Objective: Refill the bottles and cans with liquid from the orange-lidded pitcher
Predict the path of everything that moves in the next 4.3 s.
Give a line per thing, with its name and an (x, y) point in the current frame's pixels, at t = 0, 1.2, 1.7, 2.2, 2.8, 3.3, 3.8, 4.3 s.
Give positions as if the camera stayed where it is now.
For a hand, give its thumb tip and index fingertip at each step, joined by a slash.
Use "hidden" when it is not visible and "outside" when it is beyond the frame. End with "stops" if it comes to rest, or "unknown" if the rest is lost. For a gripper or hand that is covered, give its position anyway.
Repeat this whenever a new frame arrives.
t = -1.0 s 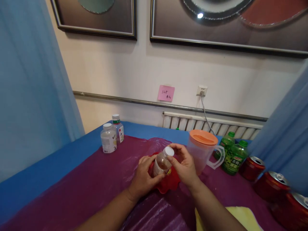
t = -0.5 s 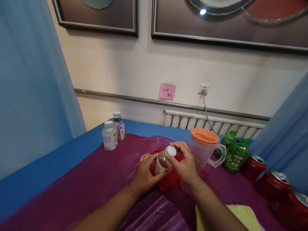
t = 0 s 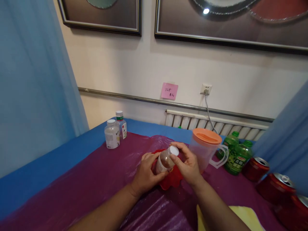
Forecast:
white cap of peach-label bottle: (174, 151) (174, 151) (174, 151) (174, 152) (173, 150) (174, 151) (174, 149) (169, 145)
left hand: (167, 171)/(164, 155) (166, 172)/(164, 155) (166, 171)/(164, 156) (166, 172)/(164, 156) (166, 171)/(163, 155) (167, 172)/(164, 156) (166, 171)/(163, 155) (164, 167)/(160, 150)
right hand: (171, 155)/(171, 145) (173, 155)/(170, 145) (172, 156)/(169, 145) (170, 156)/(171, 147) (173, 153)/(173, 142) (169, 157)/(177, 141) (170, 155)/(176, 140) (162, 165)/(165, 143)

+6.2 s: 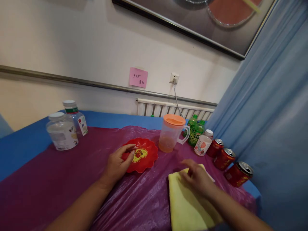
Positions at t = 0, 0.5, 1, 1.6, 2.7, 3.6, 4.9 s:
clear bottle with white floral label: (63, 132) (63, 132) (63, 132) (63, 132) hidden (134, 144) (132, 145)
white cap of floral-label bottle: (57, 116) (57, 116) (57, 116) (57, 116) hidden (152, 147) (149, 151)
left hand: (134, 152)/(135, 147) (134, 153)/(135, 148) (126, 148)/(125, 143) (75, 136)/(76, 134) unknown
right hand: (184, 170)/(181, 163) (174, 179)/(171, 172) (108, 216)/(103, 211) outside (117, 215)/(108, 210) (148, 152)/(148, 149) (149, 156)/(147, 145)

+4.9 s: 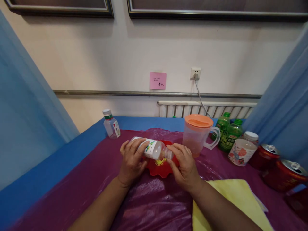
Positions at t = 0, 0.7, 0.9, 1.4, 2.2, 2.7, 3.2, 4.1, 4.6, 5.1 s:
clear bottle with white floral label: (151, 150) (127, 137) (124, 137) (120, 137) (142, 134) (154, 144) (155, 144) (156, 148) stops
white cap of floral-label bottle: (170, 155) (132, 200) (129, 184) (133, 182) (133, 182) hidden hidden hidden hidden hidden
orange-lidded pitcher: (196, 135) (196, 135) (196, 135) (196, 135) (196, 135) (195, 136) (196, 131) (189, 121) stops
left hand: (147, 153)/(149, 143) (135, 143)/(122, 135) (133, 142)/(120, 135) (130, 140)/(120, 134) (147, 138)/(140, 131) (158, 152)/(150, 141) (160, 153)/(152, 141) (161, 158)/(155, 144) stops
right hand: (171, 159)/(168, 147) (132, 210)/(136, 196) (129, 195)/(134, 185) outside/(121, 227) (144, 227)/(140, 207) (214, 132)/(215, 135) (215, 118)/(218, 129) (184, 102)/(201, 106) (179, 105)/(196, 106) (178, 104)/(195, 105)

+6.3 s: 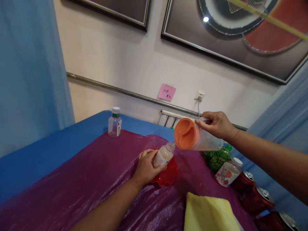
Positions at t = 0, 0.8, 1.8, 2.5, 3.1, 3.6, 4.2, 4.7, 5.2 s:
right hand: (196, 122)/(209, 126) (196, 122)/(210, 126) (198, 123)/(211, 128) (196, 123)/(209, 127) (196, 124)/(209, 128) (197, 128)/(209, 133) (198, 127)/(210, 133) (197, 128)/(207, 132) (195, 129)/(205, 133)

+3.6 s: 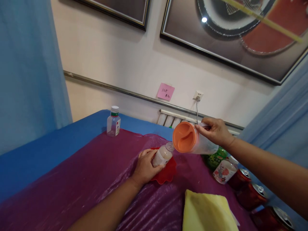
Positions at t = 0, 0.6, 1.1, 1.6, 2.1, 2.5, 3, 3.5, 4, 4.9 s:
clear bottle with white floral label: (163, 156) (163, 156) (163, 157) (163, 157) (162, 156) (160, 153) (156, 147) (153, 143) (156, 146) (161, 153)
white cap of floral-label bottle: hidden hidden hidden hidden hidden hidden hidden (136, 182) (155, 167) (185, 143)
orange-lidded pitcher: (195, 140) (196, 139) (196, 140) (195, 139) (193, 139) (189, 144) (193, 150) (200, 150) stops
left hand: (162, 166)/(160, 151) (162, 165)/(159, 151) (162, 166)/(160, 152) (163, 166)/(160, 152) (162, 165)/(159, 151) (160, 162)/(155, 148) (158, 154)/(152, 143) (156, 149)/(149, 139) (159, 152)/(152, 141) (160, 162)/(157, 148)
right hand: (196, 126)/(207, 131) (196, 126)/(208, 131) (195, 126)/(206, 131) (194, 128)/(203, 131) (194, 126)/(205, 131) (201, 128)/(205, 137) (210, 143)/(208, 150) (151, 206)/(146, 200) (133, 189)/(133, 185) (183, 146)/(185, 138)

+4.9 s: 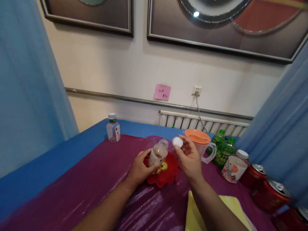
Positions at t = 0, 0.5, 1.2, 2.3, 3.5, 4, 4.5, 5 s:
clear bottle with white floral label: (158, 155) (164, 161) (164, 162) (165, 164) (165, 164) (165, 162) (169, 155) (253, 172)
white cap of floral-label bottle: (178, 142) (175, 153) (174, 154) (175, 157) (175, 155) (174, 153) (173, 141) (271, 159)
left hand: (158, 164)/(154, 150) (162, 172)/(162, 155) (163, 173)/(163, 156) (165, 176)/(164, 159) (164, 174)/(164, 157) (164, 172)/(162, 156) (163, 168)/(158, 147) (160, 160)/(159, 149)
right hand: (176, 146)/(179, 137) (174, 157)/(176, 149) (178, 160)/(174, 150) (177, 163)/(175, 151) (175, 163)/(176, 150) (169, 164)/(179, 145) (164, 162)/(172, 141) (245, 167)/(264, 165)

